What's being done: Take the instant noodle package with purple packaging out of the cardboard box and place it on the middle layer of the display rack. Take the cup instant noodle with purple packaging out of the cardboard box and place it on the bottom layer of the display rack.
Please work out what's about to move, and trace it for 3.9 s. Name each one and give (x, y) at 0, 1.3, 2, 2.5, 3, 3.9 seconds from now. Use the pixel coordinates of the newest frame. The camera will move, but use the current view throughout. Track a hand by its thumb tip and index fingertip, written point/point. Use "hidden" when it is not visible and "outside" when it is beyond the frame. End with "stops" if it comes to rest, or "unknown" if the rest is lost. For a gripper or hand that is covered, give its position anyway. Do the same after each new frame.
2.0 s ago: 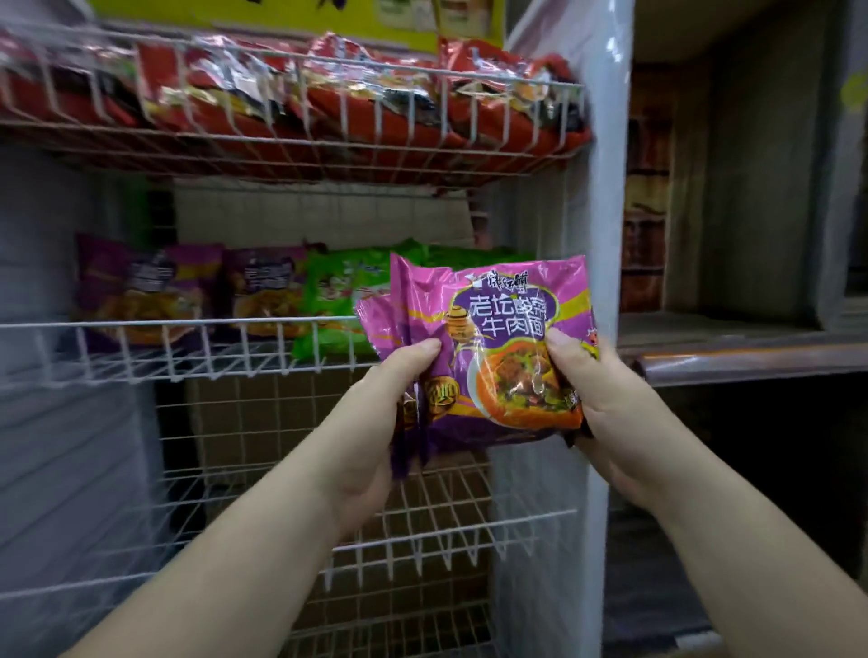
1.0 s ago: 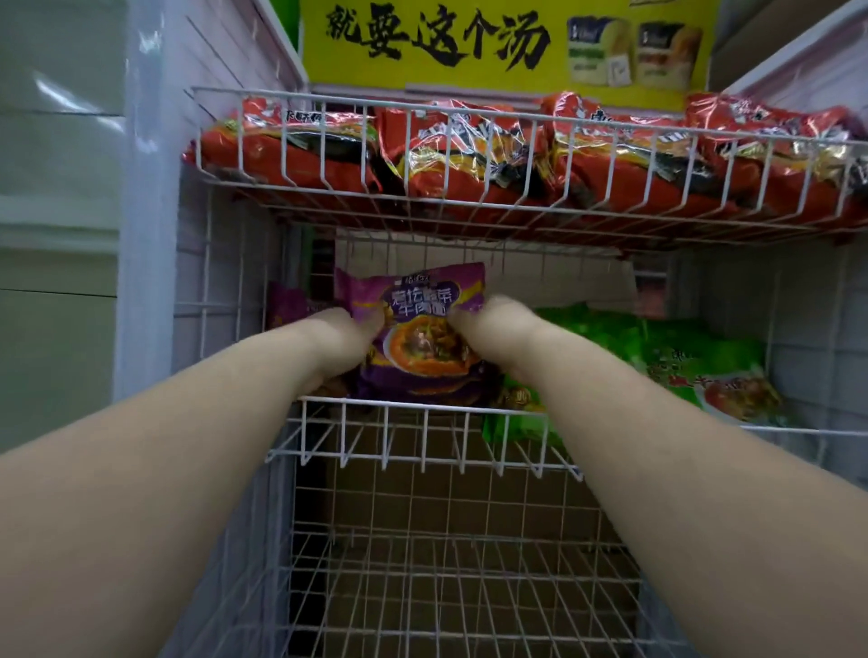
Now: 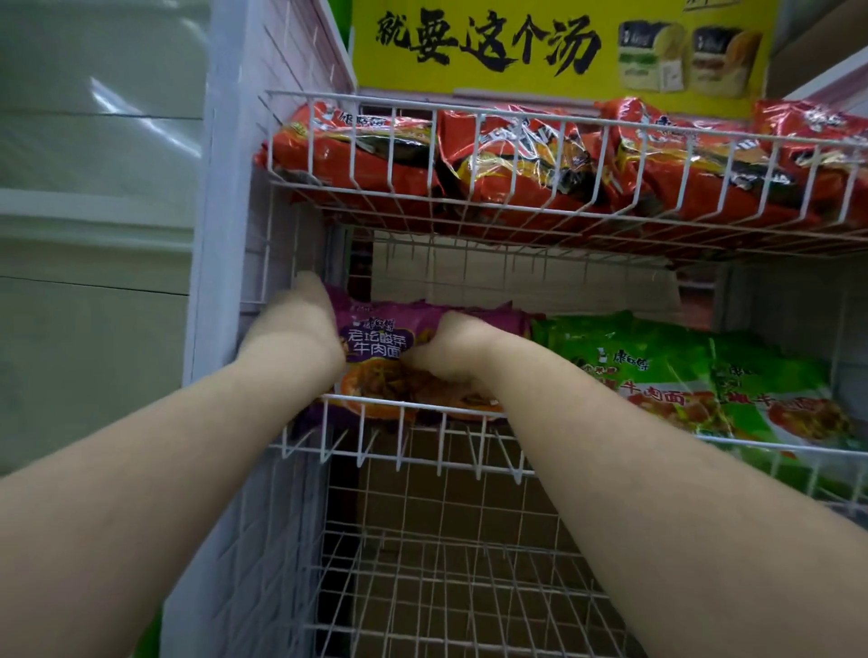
purple instant noodle packet: (373, 360) (361, 340) hidden hidden hidden hidden
left hand: (323, 337)/(307, 312) (423, 348)/(429, 327) outside outside outside unknown
right hand: (406, 355)/(416, 364) (478, 339)/(469, 324) outside outside unknown

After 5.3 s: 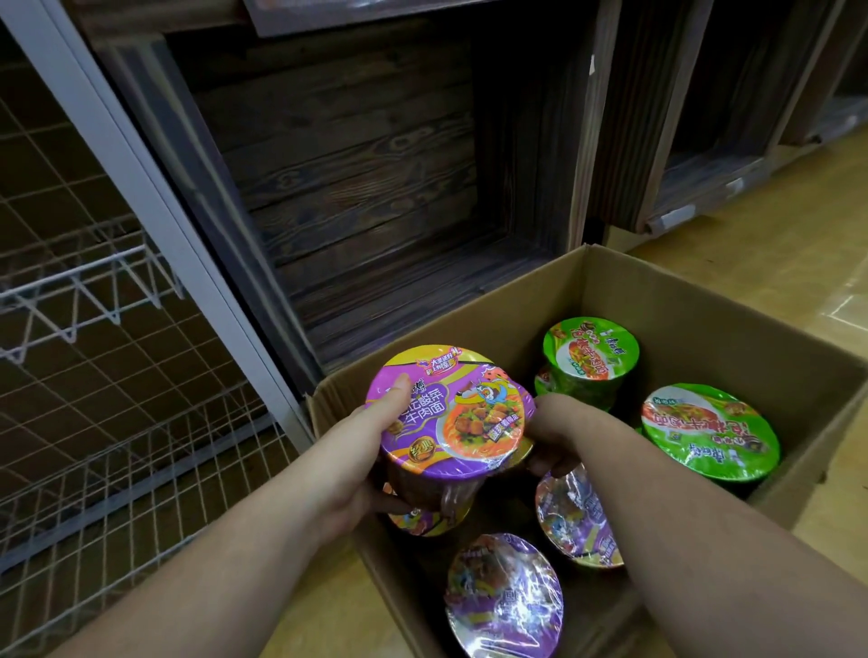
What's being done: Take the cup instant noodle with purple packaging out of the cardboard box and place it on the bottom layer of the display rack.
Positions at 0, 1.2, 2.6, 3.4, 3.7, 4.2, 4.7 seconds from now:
purple noodle cup: (446, 418) (325, 324) outside outside outside stops
purple noodle cup: (523, 418) (514, 320) (10, 207) (59, 197) (54, 196) (63, 205) (63, 205)
left hand: (415, 375)/(423, 409) (229, 283)/(297, 315) outside outside outside outside (218, 432)/(248, 423)
right hand: (513, 428)/(524, 438) (543, 307)/(525, 316) outside outside outside outside (397, 415)/(406, 422)

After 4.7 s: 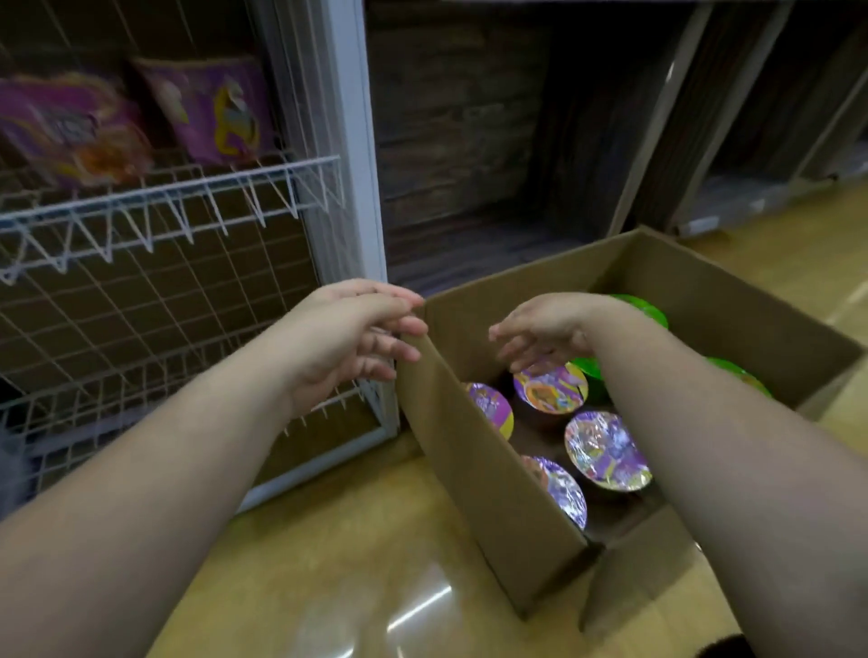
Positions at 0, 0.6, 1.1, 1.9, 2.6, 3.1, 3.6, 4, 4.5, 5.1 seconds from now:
purple noodle cup: (488, 410) (484, 399) (493, 414) (483, 224) (131, 73) outside outside outside outside outside
left hand: (408, 304)/(422, 303) (405, 368)/(419, 364) (386, 355)/(402, 351) (383, 213)/(367, 201) (3, 49)/(89, 88) outside outside outside outside (33, 105)/(70, 97)
right hand: (492, 334)/(493, 344) (480, 406)/(495, 399) (485, 414)/(502, 406) (512, 178)/(494, 172) (237, 62)/(226, 49) (62, 101)/(23, 67) (77, 98)/(59, 65) (123, 97)/(106, 61) (198, 112)/(183, 81) (293, 130)/(278, 120)

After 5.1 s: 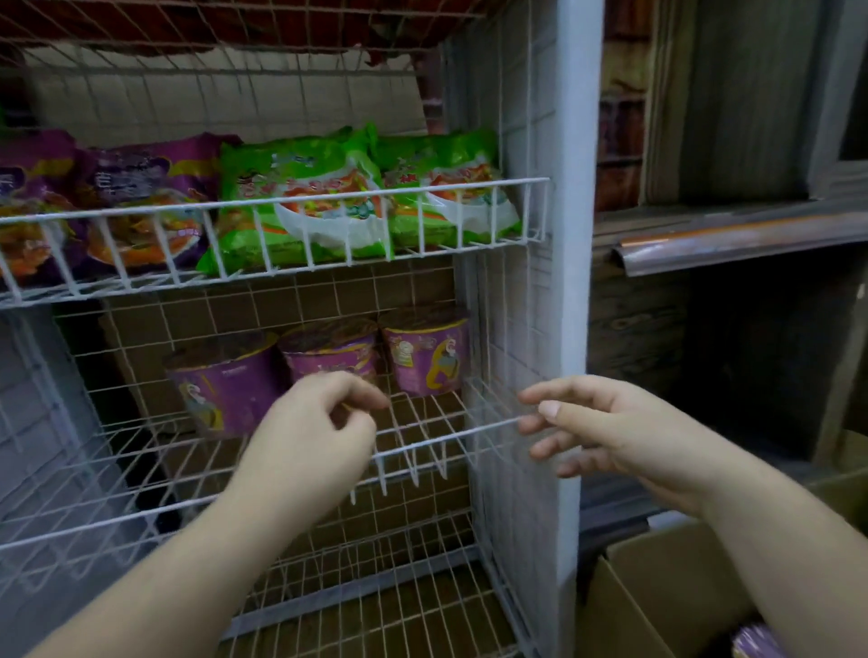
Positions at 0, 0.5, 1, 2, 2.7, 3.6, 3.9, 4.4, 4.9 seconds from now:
purple noodle cup: outside outside outside outside (480, 341) (120, 437) (122, 428) (128, 408) (128, 408)
left hand: (366, 404)/(392, 400) (675, 628)/(709, 640) outside (717, 608)/(668, 546) (402, 343)/(437, 367) outside/(28, 446) outside/(19, 448) (47, 415)/(68, 401) (430, 463)/(448, 450)
right hand: (540, 412)/(522, 399) (730, 624)/(730, 631) outside (774, 604)/(757, 594) (562, 349)/(508, 285) (94, 404)/(134, 419) (104, 395)/(124, 424) (80, 435)/(78, 416) (471, 440)/(465, 442)

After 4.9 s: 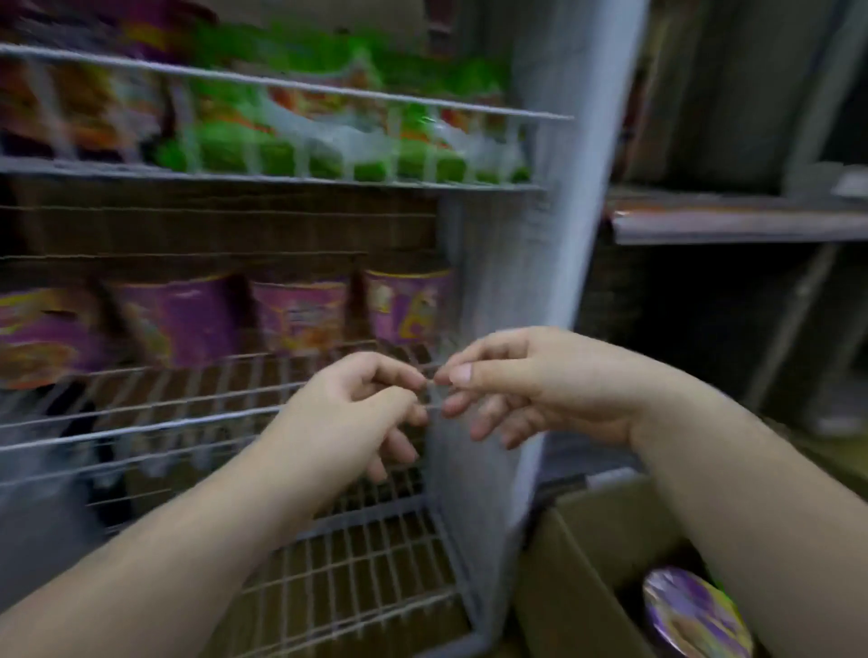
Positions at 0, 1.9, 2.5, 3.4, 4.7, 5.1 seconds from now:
purple noodle cup: hidden outside outside (735, 626) (420, 308) (298, 290)
purple noodle cup: (696, 615) (696, 615) (697, 627) outside (620, 314) (478, 281)
left hand: (406, 403)/(427, 390) (751, 639)/(693, 612) (716, 643)/(682, 613) (715, 592)/(684, 563) (390, 281)/(373, 254) (275, 266)/(262, 272)
right hand: (452, 381)/(442, 385) outside (751, 634)/(754, 625) (743, 655)/(720, 649) (670, 359)/(645, 312) (515, 312)/(504, 310)

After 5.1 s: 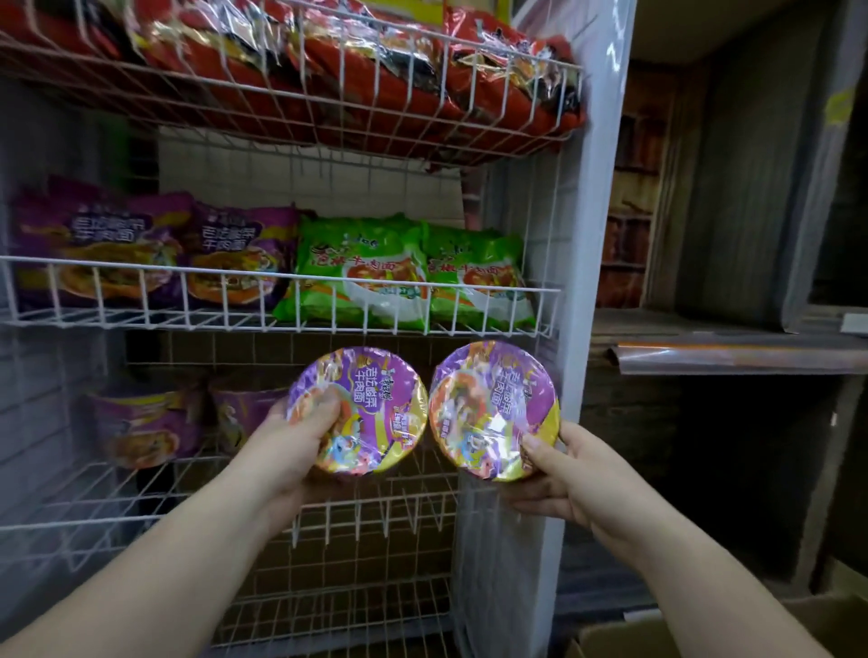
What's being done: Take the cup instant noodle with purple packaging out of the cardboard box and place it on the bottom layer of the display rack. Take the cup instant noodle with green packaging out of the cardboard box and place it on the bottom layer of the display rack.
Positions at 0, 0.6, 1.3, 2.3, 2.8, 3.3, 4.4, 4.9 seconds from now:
purple noodle cup: (357, 411) (371, 453) (396, 453) hidden hidden hidden hidden hidden
purple noodle cup: (494, 410) (474, 451) (479, 452) hidden hidden hidden hidden hidden
left hand: (343, 393)/(332, 393) (331, 400)/(324, 459) (387, 422)/(388, 439) outside outside outside outside (698, 620)/(708, 626)
right hand: (522, 439)/(515, 434) (506, 439)/(497, 472) (554, 465)/(542, 489) outside unknown

